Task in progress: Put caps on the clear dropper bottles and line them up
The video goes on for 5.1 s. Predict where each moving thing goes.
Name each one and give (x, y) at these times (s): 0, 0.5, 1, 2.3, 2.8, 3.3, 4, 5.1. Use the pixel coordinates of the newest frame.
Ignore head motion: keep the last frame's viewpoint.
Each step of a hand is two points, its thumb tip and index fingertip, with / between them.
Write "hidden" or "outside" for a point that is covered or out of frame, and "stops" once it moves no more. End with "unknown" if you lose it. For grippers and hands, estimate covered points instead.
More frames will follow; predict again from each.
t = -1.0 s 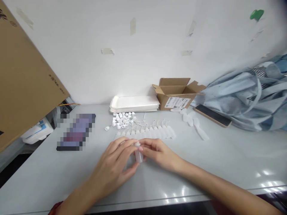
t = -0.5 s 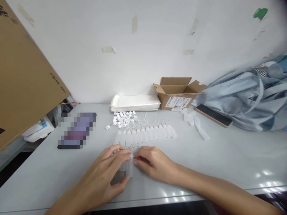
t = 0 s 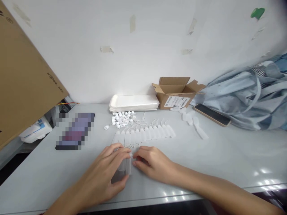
clear dropper bottle: hidden hidden hidden hidden (177, 109) (175, 108) (140, 136) (141, 138)
white needle-tip cap: hidden hidden hidden (144, 113) (136, 116) (130, 125) (136, 129) (137, 131)
left hand: (123, 172)/(131, 159) (124, 169)/(132, 155) (127, 169)/(132, 150) (142, 117)/(148, 116) (135, 117)/(135, 116) (129, 122)/(128, 122) (135, 129)/(135, 130) (137, 128)/(134, 126)
right hand: (135, 163)/(135, 163) (135, 163)/(135, 162) (135, 164)/(136, 163) (187, 110)/(182, 109) (179, 113)/(175, 109) (177, 112)/(172, 107) (145, 143)/(140, 127) (144, 145)/(139, 127)

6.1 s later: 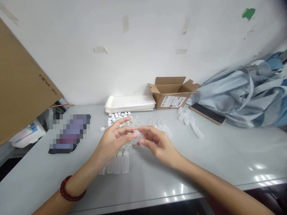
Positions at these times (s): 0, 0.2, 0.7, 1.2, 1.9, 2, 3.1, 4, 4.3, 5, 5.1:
clear dropper bottle: (139, 137) (139, 135) (140, 138) (133, 165) stops
white needle-tip cap: (136, 132) (138, 130) (139, 130) (132, 155) stops
left hand: (136, 133)/(131, 119) (139, 136)/(132, 120) (141, 144)/(142, 130) (132, 175)/(135, 155) (133, 172)/(133, 156) (133, 173)/(133, 156) (128, 126)/(128, 122) (118, 124)/(125, 122) (119, 124)/(125, 122) stops
right hand: (141, 141)/(137, 132) (141, 139)/(140, 132) (140, 138)/(143, 132) (143, 156)/(138, 165) (143, 159)/(144, 168) (143, 160)/(145, 169) (156, 131)/(149, 135) (184, 108)/(178, 107) (189, 112)/(183, 111) (180, 115)/(176, 115) (179, 115)/(175, 115)

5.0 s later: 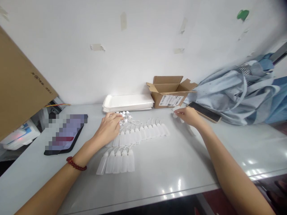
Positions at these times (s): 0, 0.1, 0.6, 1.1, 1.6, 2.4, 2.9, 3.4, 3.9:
clear dropper bottle: (176, 114) (175, 114) (173, 113) (165, 111) (147, 123) (143, 129) (145, 129) (145, 133) (139, 153)
white needle-tip cap: hidden hidden (123, 121) (121, 117) (121, 115) (140, 125) (144, 123) (145, 126) (138, 144)
left hand: (118, 122)/(125, 120) (120, 122)/(124, 119) (124, 124)/(124, 125) (123, 117)/(124, 116) (123, 114)/(123, 113) (136, 132)/(145, 127) (137, 135)/(147, 127) (145, 141)/(149, 127) (137, 158)/(143, 149)
right hand: (178, 113)/(174, 114) (177, 113)/(173, 114) (174, 113)/(172, 114) (163, 112)/(165, 109) (150, 128)/(146, 119) (144, 134)/(140, 123) (145, 130)/(145, 126) (145, 131)/(146, 127) (142, 146)/(142, 148)

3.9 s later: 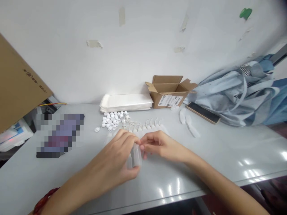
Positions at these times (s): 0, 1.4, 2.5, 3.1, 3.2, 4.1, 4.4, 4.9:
clear dropper bottle: (137, 156) (136, 162) (135, 165) stops
white needle-tip cap: (136, 146) (137, 151) (134, 153) stops
clear dropper bottle: (194, 131) (194, 131) hidden (197, 134) (193, 134) (133, 144) (133, 146) (137, 143)
white needle-tip cap: hidden hidden hidden (120, 124) (120, 123) (130, 137) (132, 138) (136, 134)
left hand: (134, 161)/(141, 151) (130, 169)/(136, 161) (127, 127)/(128, 126) (121, 125)/(125, 125) (119, 123)/(122, 123) (133, 137)/(128, 128) (135, 139)/(132, 131) (137, 136)/(135, 132)
right hand: (140, 149)/(140, 151) (143, 167)/(139, 164) (164, 144)/(162, 146) (192, 128)/(202, 132) unknown

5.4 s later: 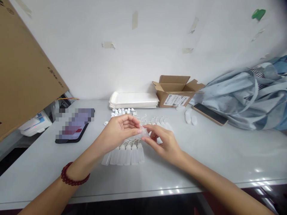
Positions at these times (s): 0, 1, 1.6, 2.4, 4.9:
clear dropper bottle: (145, 134) (147, 132) (147, 150) (147, 154) hidden
white needle-tip cap: (142, 129) (147, 126) (147, 142) (145, 145) hidden
left hand: (144, 130)/(140, 126) (146, 143)/(148, 127) (146, 157)/(145, 148) (146, 162)/(143, 148) (145, 145)/(150, 146)
right hand: (144, 139)/(142, 129) (144, 134)/(148, 132) (147, 150)/(152, 150) (147, 154)/(152, 157) unknown

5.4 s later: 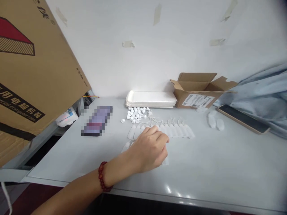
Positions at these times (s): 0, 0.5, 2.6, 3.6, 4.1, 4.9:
clear dropper bottle: (212, 121) (212, 121) (212, 121) (208, 119) (207, 115) (173, 130)
white needle-tip cap: hidden hidden hidden hidden (148, 109) (162, 124)
left hand: (163, 146)/(167, 146) (141, 118)/(145, 118) (147, 116)/(152, 118) (136, 117)/(148, 107) (139, 114)/(150, 107) (163, 122)/(162, 124)

